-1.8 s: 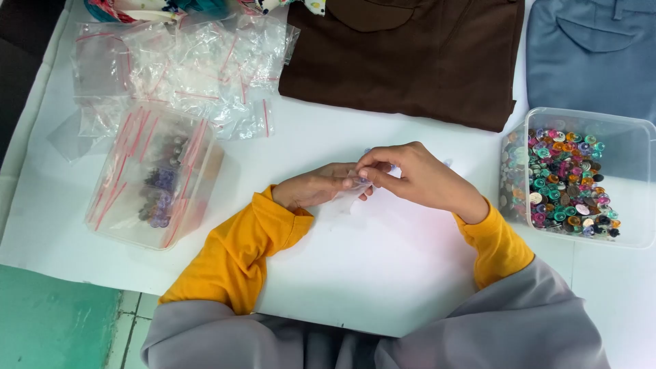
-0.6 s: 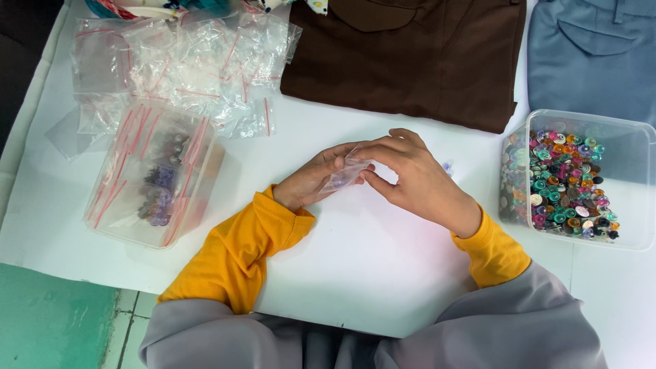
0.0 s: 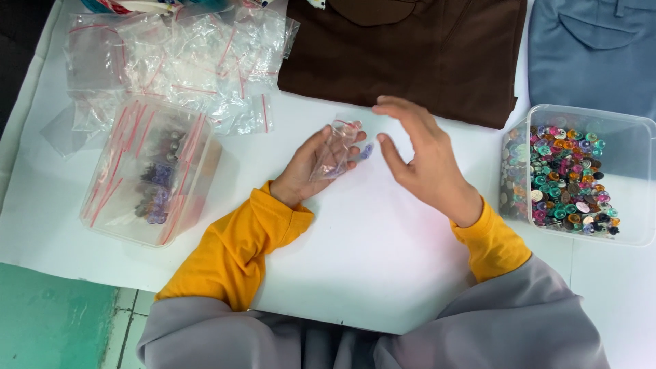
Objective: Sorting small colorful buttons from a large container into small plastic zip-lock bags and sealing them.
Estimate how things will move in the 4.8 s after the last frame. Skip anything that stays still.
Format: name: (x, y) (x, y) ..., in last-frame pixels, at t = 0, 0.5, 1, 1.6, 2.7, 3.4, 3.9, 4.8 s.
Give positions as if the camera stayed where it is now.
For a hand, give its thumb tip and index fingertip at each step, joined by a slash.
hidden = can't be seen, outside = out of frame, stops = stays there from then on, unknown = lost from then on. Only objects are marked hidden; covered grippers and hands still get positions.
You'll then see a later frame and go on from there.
small clear zip-lock bag: (336, 150) (330, 141) (359, 164) (359, 118) (375, 144) (382, 149) (366, 125) (383, 146)
purple button: hidden hidden hidden hidden (423, 159) (418, 124) hidden hidden
left hand: (327, 125)/(357, 128) (310, 112)/(348, 114) (352, 149)/(375, 137) (338, 90)/(377, 93) (359, 112)/(400, 115) (378, 131)/(404, 125) (344, 101)/(382, 96) (375, 128)/(406, 122)
right hand: (383, 133)/(374, 110) (366, 161)/(362, 159) (380, 147)/(363, 140) (390, 162)/(390, 167) (424, 142)/(424, 130) (415, 131)/(408, 119) (441, 166)/(440, 151) (417, 116)/(412, 114)

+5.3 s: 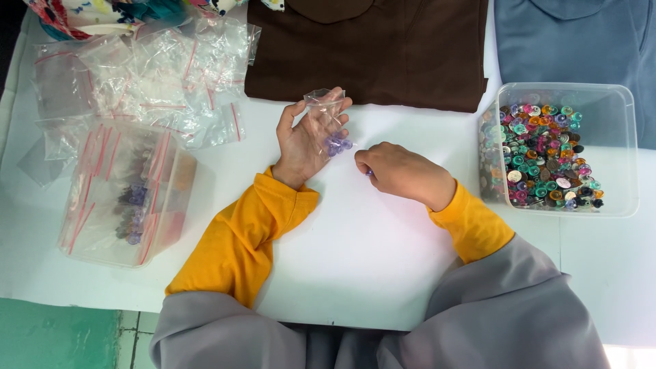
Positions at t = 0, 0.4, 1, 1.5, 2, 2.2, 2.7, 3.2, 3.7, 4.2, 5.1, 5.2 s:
small clear zip-lock bag: (328, 123) (350, 141) (331, 123) (343, 97) (360, 90) (355, 94) (367, 98) (372, 102) (381, 102) (382, 94) (366, 119) (368, 118)
purple button: (369, 172) (362, 118) hidden hidden hidden hidden hidden hidden hidden hidden hidden hidden
left hand: (302, 102)/(340, 90) (333, 123)/(368, 114) (303, 102)/(345, 92) (350, 116)/(351, 95) (359, 124)/(357, 108) (358, 125)/(355, 112) (376, 142)/(366, 112) (365, 134)/(359, 119) (368, 129)/(362, 110) (367, 126)/(363, 108) (355, 128)/(352, 121) (355, 126)/(351, 120)
right hand: (375, 175)/(371, 176) (368, 115)/(359, 105) (342, 134)/(344, 136) (359, 119)/(359, 112) (370, 113)/(376, 106) (372, 112)/(372, 104) (365, 122)/(365, 112) (368, 122)/(369, 111) (369, 118)/(373, 109) (368, 116)/(371, 106) (363, 123)/(363, 116) (364, 121)/(364, 114)

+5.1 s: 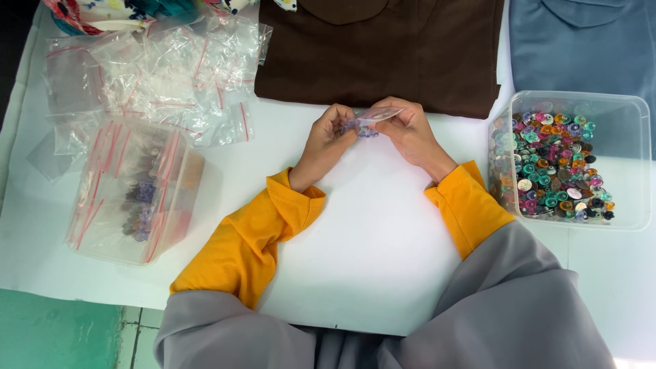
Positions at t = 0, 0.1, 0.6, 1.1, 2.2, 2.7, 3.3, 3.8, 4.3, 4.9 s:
small clear zip-lock bag: (369, 121) (371, 120) (377, 103) (380, 108) (379, 106) (376, 112) (376, 110) (366, 105) (370, 103) (372, 109)
left hand: (358, 129)/(355, 122) (358, 128)/(354, 121) (366, 129)/(361, 117) (364, 124)/(366, 117) (367, 136)/(365, 113) (367, 136)/(362, 118) (366, 132)/(363, 110) (355, 118)/(362, 111) (353, 114)/(363, 108) (362, 124)/(361, 118)
right hand: (365, 125)/(366, 117) (367, 123)/(367, 116) (374, 113)/(367, 105) (372, 113)/(370, 110) (367, 121)/(369, 108) (366, 124)/(368, 114) (369, 121)/(370, 109) (369, 120)/(368, 114) (378, 114)/(375, 107) (365, 123)/(365, 112)

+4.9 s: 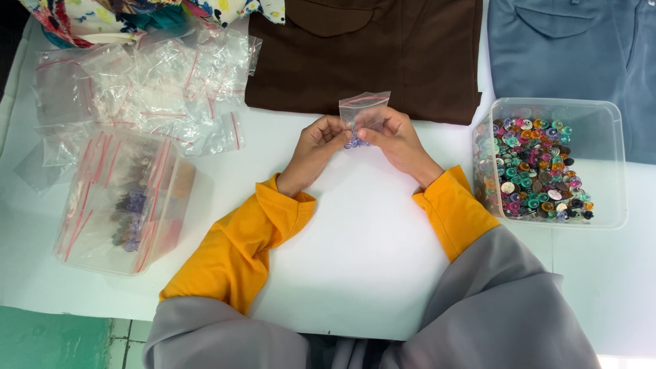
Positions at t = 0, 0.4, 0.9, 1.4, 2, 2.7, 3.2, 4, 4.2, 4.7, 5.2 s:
small clear zip-lock bag: (362, 119) (371, 118) (373, 120) (369, 128) (356, 112) (356, 119) (358, 144) (365, 153) (363, 153) stops
left hand: (353, 134)/(351, 127) (357, 147)/(353, 124) (358, 143)/(350, 127) (355, 140)/(349, 122) (345, 130)/(347, 122) (345, 131)/(346, 124) (350, 133)/(351, 135) stops
right hand: (355, 133)/(355, 122) (358, 131)/(358, 121) (361, 128)/(361, 117) (360, 129)/(364, 119) (364, 126)/(362, 113) (368, 123)/(366, 118) (373, 149)/(371, 140) (386, 130)/(385, 134) (386, 129)/(385, 133) (376, 135)/(378, 135) (375, 136)/(378, 136)

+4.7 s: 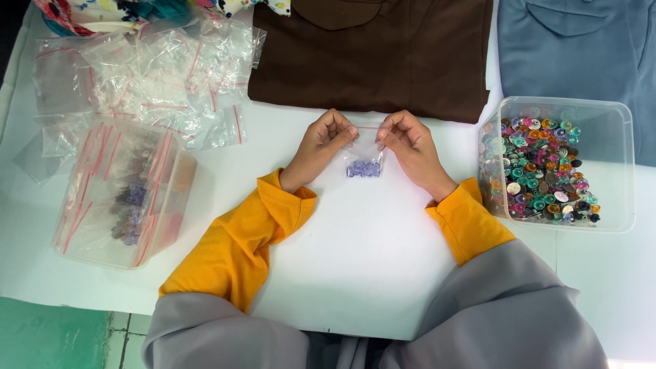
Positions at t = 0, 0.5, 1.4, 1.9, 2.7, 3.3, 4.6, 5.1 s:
small clear zip-lock bag: (365, 150) (363, 150) (355, 158) (265, 153) (93, 202) (127, 227) (125, 254) (122, 263)
clear plastic tub of filled bags: (124, 193) (124, 193) (124, 193) (124, 193) (184, 192) (199, 203) (200, 203) (206, 203)
left hand: (356, 129)/(353, 132) (356, 131)/(356, 130) (361, 144)/(360, 140) (239, 177)/(192, 153) (201, 240)/(207, 232) (184, 276)/(184, 267) (188, 274)/(181, 261) (193, 279)/(186, 262)
right hand: (381, 132)/(383, 132) (380, 133)/(383, 133) (356, 158)/(358, 146) (290, 143)/(278, 135) (164, 173)/(142, 169) (191, 197)/(176, 193) (153, 248)/(198, 234) (128, 262)/(211, 233)

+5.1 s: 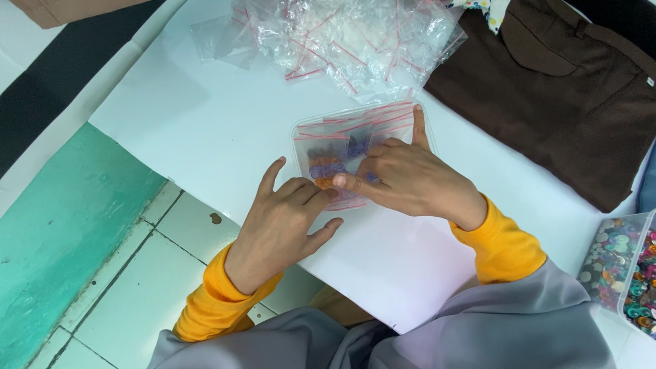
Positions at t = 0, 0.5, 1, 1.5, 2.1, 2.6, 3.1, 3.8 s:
clear plastic tub of filled bags: (361, 157) (361, 156) (362, 156) (351, 143) (289, 107) (275, 106) stops
heap of colorful buttons: (630, 279) (630, 279) (630, 279) (630, 279) (630, 279) (630, 279) (630, 279) (618, 267)
left hand: (334, 218)/(332, 201) (332, 213)/(330, 207) (341, 216)/(339, 193) (338, 199)/(278, 158) (297, 169)/(230, 146) (366, 210)/(356, 179) (501, 260)/(519, 224) (599, 279)/(640, 249)
right hand: (332, 177)/(367, 186) (319, 190)/(364, 197) (376, 202)/(363, 166) (444, 159)/(410, 127) (361, 105)/(348, 75) (369, 184)/(365, 164) (525, 257)/(533, 244) (613, 304)/(653, 258)

